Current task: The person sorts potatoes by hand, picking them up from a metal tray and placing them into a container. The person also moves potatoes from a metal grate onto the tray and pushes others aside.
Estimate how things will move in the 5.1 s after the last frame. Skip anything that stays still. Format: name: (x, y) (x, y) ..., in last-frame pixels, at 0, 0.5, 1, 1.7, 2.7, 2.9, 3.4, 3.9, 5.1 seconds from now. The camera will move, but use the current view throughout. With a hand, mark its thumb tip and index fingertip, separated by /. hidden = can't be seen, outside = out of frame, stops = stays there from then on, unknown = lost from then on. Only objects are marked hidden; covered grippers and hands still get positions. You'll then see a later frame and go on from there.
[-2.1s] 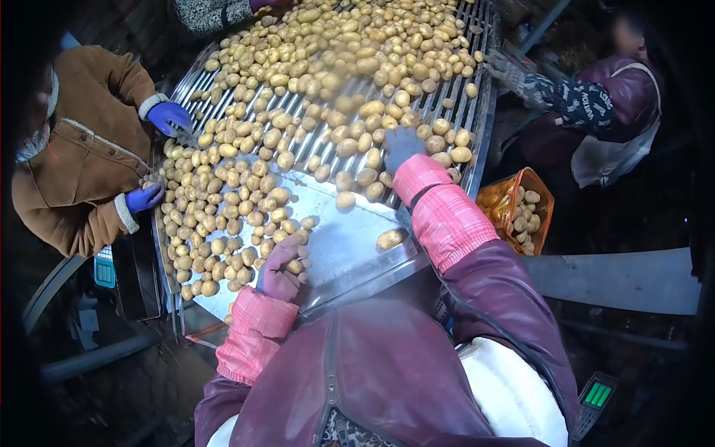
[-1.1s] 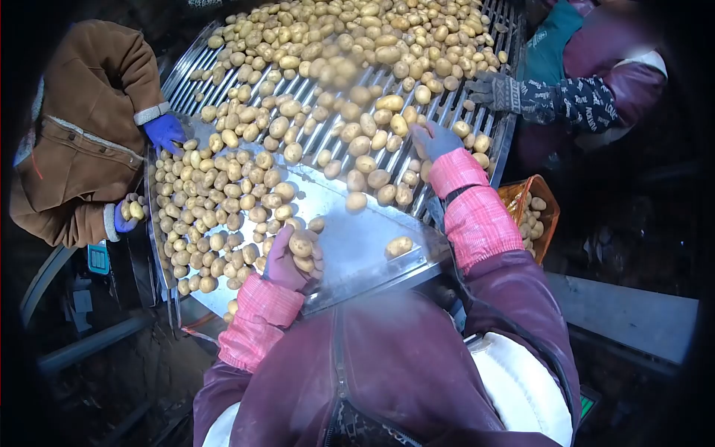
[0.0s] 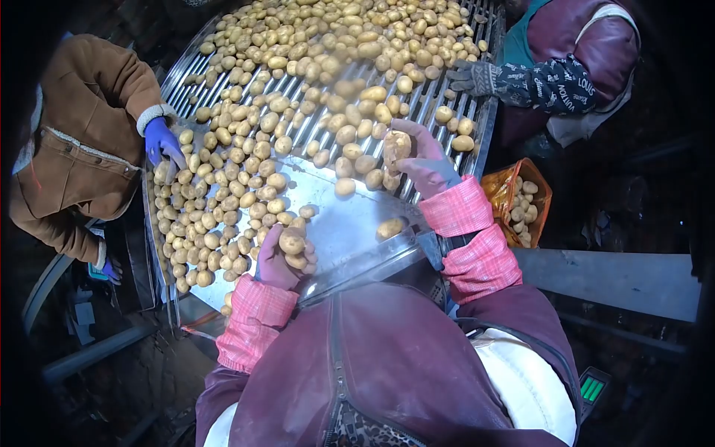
handful of potatoes: (296, 249) (288, 263) (282, 265) (242, 306) (240, 382) (234, 376) (247, 312) (252, 285) (255, 268)
large oblong potato: (397, 150) (296, 248) (289, 251) (248, 303) (247, 377) (240, 373) (255, 306) (261, 277) (265, 262)
cluster of small potatoes: hidden hidden (227, 308) (227, 308) (215, 323) hidden hidden hidden hidden
left hand: (273, 226)/(301, 230) (269, 242)/(300, 220) (278, 245)/(291, 226) (234, 290)/(255, 268) (219, 374)/(233, 358) (208, 369)/(222, 353) (222, 294)/(247, 280) (236, 264)/(259, 252) (240, 251)/(267, 238)
right hand: (400, 165)/(394, 127) (338, 180)/(335, 153) (333, 151)/(338, 144) (276, 262)/(243, 246) (244, 342)/(222, 342) (243, 304)/(219, 302) (278, 228)/(255, 202) (277, 166)/(264, 142) (317, 101)/(327, 76)

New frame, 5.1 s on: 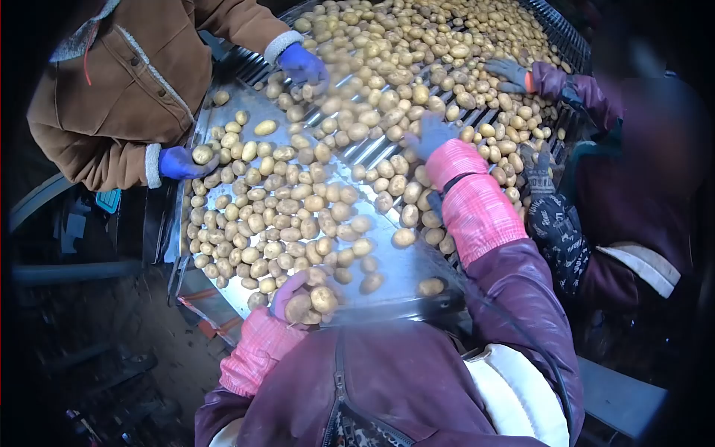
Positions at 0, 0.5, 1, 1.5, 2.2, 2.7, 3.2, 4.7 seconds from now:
handful of potatoes: (312, 301) (314, 311) (309, 303) (315, 314) (330, 315) (369, 351) (399, 325) hidden
large oblong potato: (324, 298) (327, 309) (320, 300) (328, 313) (340, 315) (373, 354) hidden hidden
small yellow potato: hidden hidden hidden (401, 180) (363, 291) (390, 348) hidden hidden
left hand: (302, 282)/(329, 273) (306, 284)/(330, 280) (295, 275)/(318, 272) (308, 302)/(330, 283) (326, 282)/(358, 287) (364, 332)/(385, 338) (399, 311)/(407, 320) (318, 273)/(335, 274)
right hand: (407, 137)/(424, 114) (373, 220)/(372, 192) (376, 139)/(380, 127) (417, 171)/(397, 169) (361, 306)/(366, 286) (439, 323)/(437, 313) (465, 348)/(462, 340) (395, 215)/(395, 202)

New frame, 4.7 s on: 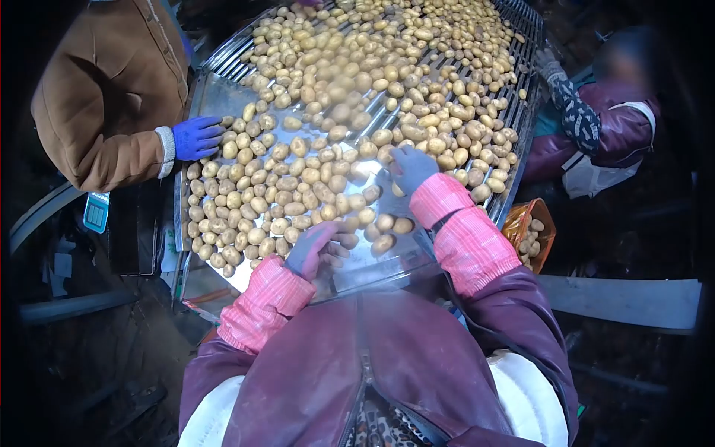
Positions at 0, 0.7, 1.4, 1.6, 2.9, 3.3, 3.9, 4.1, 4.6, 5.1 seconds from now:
handful of yellow potatoes: hidden (316, 232) (306, 214) (297, 201) (319, 228) (325, 247) (337, 259) (340, 259) (334, 270) (328, 265)
large dark brown potato: hidden hidden (409, 128) (408, 134) (400, 178) (408, 199) (435, 283) hidden hidden hidden
left hand: (333, 226)/(348, 229) (313, 209)/(328, 207) (289, 191)/(315, 181) (276, 180)/(310, 167) (300, 200)/(335, 201) (307, 218)/(345, 218) (326, 232)/(352, 230) (324, 230)/(353, 229) (319, 242)/(349, 238) (299, 236)/(344, 232)
right hand: (394, 168)/(391, 157) (382, 150)/(371, 134) (342, 143)/(349, 125) (334, 136)/(326, 118) (406, 164)/(392, 159) (420, 182)/(399, 176) (439, 273)/(436, 270) (450, 281)/(443, 280) (412, 187)/(413, 171) (387, 184)/(389, 168)

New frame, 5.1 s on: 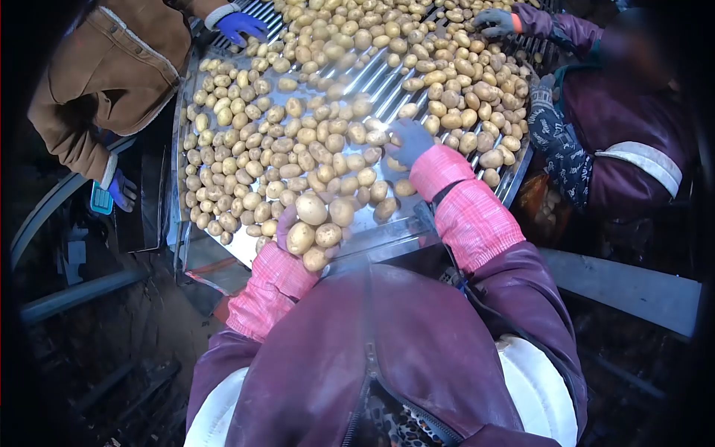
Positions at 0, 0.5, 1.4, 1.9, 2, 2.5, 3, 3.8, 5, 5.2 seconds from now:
handful of yellow potatoes: (317, 230) (288, 235) (295, 250) (421, 275) (450, 291) (512, 348) hidden hidden hidden hidden
small handful of yellow potatoes: hidden hidden (372, 112) (498, 280) (495, 306) (494, 370) hidden hidden hidden hidden
round potato: hidden hidden hidden hidden hidden hidden hidden hidden (236, 160) (234, 208)
left hand: (286, 200)/(335, 194) (254, 210)/(295, 197) (262, 224)/(304, 212) (426, 240)/(445, 252) (459, 261)/(471, 277) (528, 337)/(520, 350) (521, 337)/(515, 341) (295, 204)/(265, 172) (234, 141)/(238, 144) (229, 200)/(243, 199)
right hand: (388, 143)/(390, 127) (394, 175)/(393, 157) (363, 115)/(367, 101) (511, 264)/(496, 265) (511, 294)/(496, 294) (505, 366)/(500, 359) (498, 358)/(496, 354) (417, 202)/(428, 176) (400, 208)/(398, 172) (354, 207)/(339, 168)

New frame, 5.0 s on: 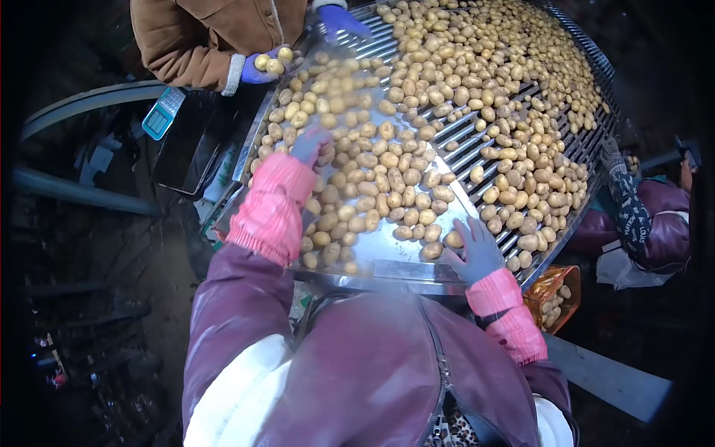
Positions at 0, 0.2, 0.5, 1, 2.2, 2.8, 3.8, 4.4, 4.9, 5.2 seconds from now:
round potato: (324, 151) (309, 192) (328, 242) (444, 235) (468, 255) (466, 254) (468, 250) (374, 251) (363, 249) (364, 236)
handful of round potatoes: hidden hidden hidden hidden hidden hidden hidden (378, 229) (361, 227) (356, 214)
left hand: (330, 133)/(331, 139) (309, 182)/(321, 188) (335, 239)/(331, 227) (358, 258)/(349, 221) (398, 185)/(386, 150) (350, 190)/(342, 166) (346, 130)/(345, 113) (373, 203)/(397, 223) (353, 203)/(376, 219) (350, 188)/(385, 188)
right hand: (450, 252)/(460, 221) (410, 237)/(411, 199) (364, 220)/(349, 195) (447, 221)/(436, 220) (470, 249)/(462, 251) (473, 236)/(462, 243) (469, 248)/(466, 240) (427, 198)/(424, 182) (445, 185)/(442, 159) (427, 183)/(423, 158)

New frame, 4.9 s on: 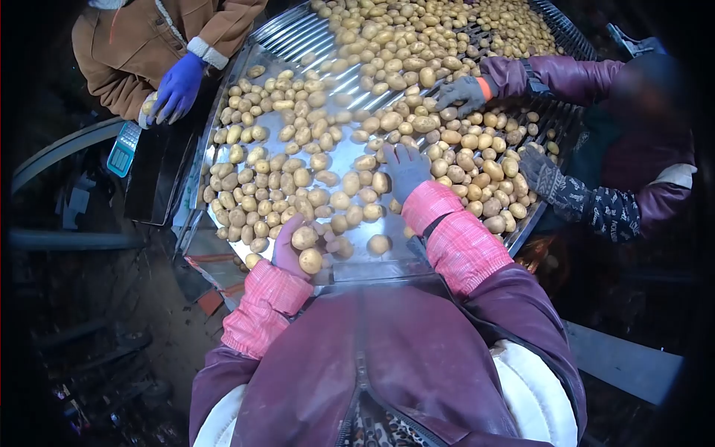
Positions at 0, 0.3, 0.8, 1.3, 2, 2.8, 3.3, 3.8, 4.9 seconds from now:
round potato: (311, 260) (309, 247) (311, 247) (323, 255) (318, 254) (305, 262) (337, 273) (468, 346) hidden
handful of round potatoes: (305, 238) (298, 226) (314, 224) (332, 229) (323, 229) (310, 234) (353, 250) (485, 343) hidden
pair of large potatoes: hidden hidden hidden hidden hidden (369, 137) (404, 248) (491, 353) hidden
left hand: (293, 216)/(318, 228) (287, 201)/(324, 195) (302, 202)/(326, 200) (321, 204)/(346, 203) (307, 206)/(337, 203) (288, 207)/(323, 205) (344, 221)/(370, 232) (502, 328)/(492, 345) (364, 264)/(352, 229)
right hand: (395, 176)/(387, 150) (369, 181)/(362, 154) (383, 134)/(380, 113) (385, 141)/(387, 122) (418, 122)/(419, 104) (360, 142)/(372, 124) (419, 223)/(393, 227) (508, 349)/(496, 336) (474, 276)/(477, 265)

